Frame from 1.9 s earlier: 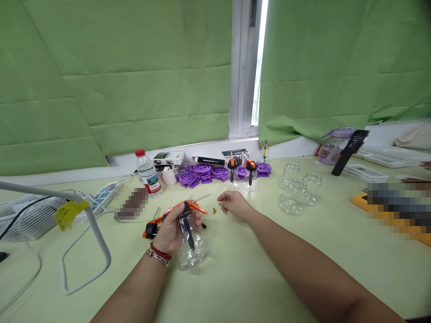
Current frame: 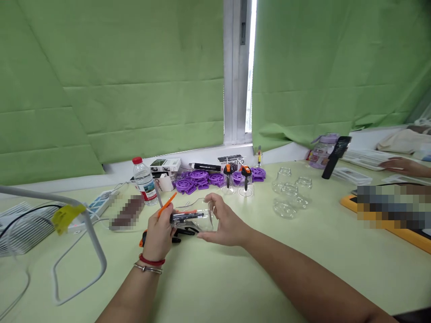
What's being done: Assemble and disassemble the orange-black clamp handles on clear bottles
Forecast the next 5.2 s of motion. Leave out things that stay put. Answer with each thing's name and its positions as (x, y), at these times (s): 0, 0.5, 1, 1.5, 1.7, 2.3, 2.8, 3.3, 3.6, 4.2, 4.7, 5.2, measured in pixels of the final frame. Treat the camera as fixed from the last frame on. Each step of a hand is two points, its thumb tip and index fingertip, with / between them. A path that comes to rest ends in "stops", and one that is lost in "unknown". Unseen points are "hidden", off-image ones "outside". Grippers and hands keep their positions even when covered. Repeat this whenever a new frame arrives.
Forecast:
clear plastic bottle: (200, 218) (200, 217) (200, 221) (197, 219) (213, 207) (267, 201) (268, 194) (268, 188) stops
clear plastic bottle: (246, 188) (246, 188) (246, 188) (246, 188) (246, 188) (246, 188) (246, 188) (245, 190) (246, 189) (232, 219) (222, 284) (216, 282)
orange-black clamp handle: (246, 172) (246, 172) (246, 172) (246, 172) (246, 172) (246, 172) (246, 172) (244, 172) (245, 172) (221, 204) (198, 246) (197, 246)
right hand: (201, 232)/(205, 203) (205, 218)/(203, 207) (207, 214)/(205, 202) (206, 232)/(195, 236) (224, 216)/(216, 210) (261, 210)/(275, 191) (274, 204)/(273, 181) (244, 179)/(245, 166) (243, 178)/(250, 166) (226, 216)/(223, 196) (220, 202)/(223, 216) (216, 215)/(220, 222)

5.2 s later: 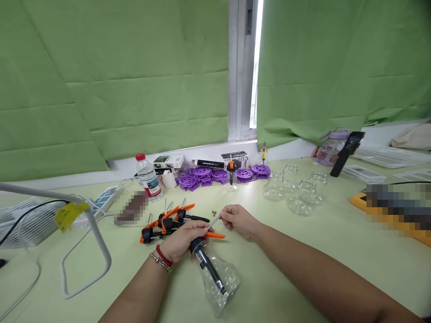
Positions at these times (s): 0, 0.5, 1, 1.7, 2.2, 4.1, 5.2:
clear plastic bottle: (219, 281) (219, 280) (217, 280) (217, 278) (217, 276) (219, 225) (212, 221)
orange-black clamp handle: (199, 244) (198, 242) (198, 243) (199, 243) (198, 243) (193, 223) (187, 220)
left hand: (209, 229)/(215, 232) (208, 227)/(214, 229) (209, 229)/(214, 232) (209, 229)/(214, 231) (209, 228)/(214, 232) (195, 210)/(197, 210) (184, 207)/(186, 217)
right hand: (219, 212)/(223, 220) (220, 214)/(218, 213) (219, 214)/(219, 214) (217, 212)/(221, 218) (218, 218)/(220, 217) (221, 200)/(218, 213) (217, 243)/(206, 208)

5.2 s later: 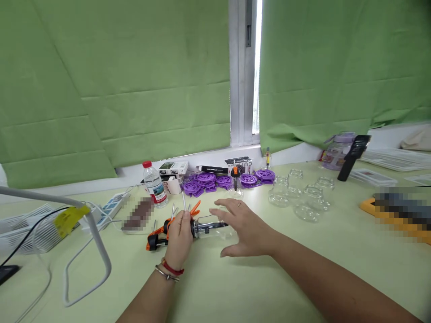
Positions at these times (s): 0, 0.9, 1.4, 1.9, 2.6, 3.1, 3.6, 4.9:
clear plastic bottle: (218, 227) (237, 222) (239, 219) (253, 203) (263, 195) stops
orange-black clamp handle: (193, 226) (209, 224) (208, 222) (177, 208) (198, 217) (188, 214) (191, 213) (194, 211)
clear plastic bottle: (236, 188) (236, 188) (236, 188) (236, 188) (236, 188) (238, 184) (235, 185) (224, 281)
orange-black clamp handle: (236, 172) (236, 172) (236, 172) (236, 172) (236, 172) (235, 171) (232, 171) (205, 243)
left hand: (190, 213)/(192, 223) (206, 218)/(211, 219) (209, 231)/(207, 212) (181, 212)/(177, 202) (200, 225)/(201, 208) (183, 222)/(195, 215) (190, 223)/(196, 216) (212, 243)/(215, 234)
right hand: (224, 250)/(212, 214) (244, 228)/(235, 230) (248, 223)/(239, 224) (252, 211)/(256, 196) (263, 201)/(272, 190) (234, 183)/(240, 166) (231, 186)/(235, 178) (226, 213)/(227, 222)

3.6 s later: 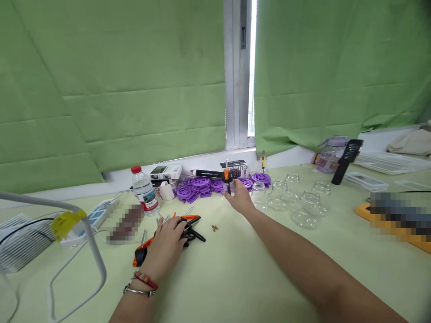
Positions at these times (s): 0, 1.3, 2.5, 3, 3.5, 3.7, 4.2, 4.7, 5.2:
clear plastic bottle: (230, 192) (219, 312) (217, 303) (219, 286) (212, 271) (215, 257) (216, 237) (215, 237) (212, 237)
orange-black clamp handle: (227, 177) (198, 263) (198, 261) (194, 250) (186, 249) (185, 243) (191, 237) (184, 238) (181, 238)
left hand: (183, 235)/(189, 225) (206, 258)/(210, 247) (203, 252)/(207, 242) (200, 244)/(203, 234) (190, 236)/(194, 225) (190, 233)/(189, 224) (185, 225)/(187, 232) (186, 226)/(186, 231) (176, 222)/(184, 235)
right hand: (227, 192)/(231, 183) (221, 222)/(222, 232) (220, 226)/(219, 225) (221, 224)/(221, 222) (221, 226)/(214, 223) (224, 212)/(223, 214) (216, 227)/(216, 221) (220, 256)/(213, 209) (216, 261)/(207, 219)

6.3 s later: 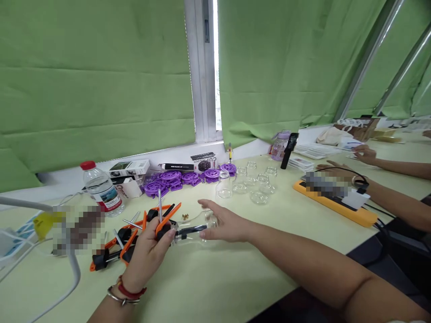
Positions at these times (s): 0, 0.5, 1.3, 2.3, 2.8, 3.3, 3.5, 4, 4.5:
clear plastic bottle: (224, 186) (224, 186) (236, 190) stops
clear plastic bottle: (200, 228) (233, 200) (221, 184) stops
orange-black clamp handle: (164, 230) (159, 222) hidden (162, 219) (165, 218) (172, 219) (174, 221) (177, 222) (181, 226)
left hand: (176, 230)/(172, 232) (157, 214)/(157, 222) unknown
right hand: (202, 245)/(198, 208) (233, 213)/(238, 194) (228, 210)/(224, 193) (187, 230)/(190, 237) (183, 228)/(181, 242) (183, 228)/(186, 244) (181, 232)/(188, 246) (182, 236)/(190, 246) (188, 230)/(187, 236)

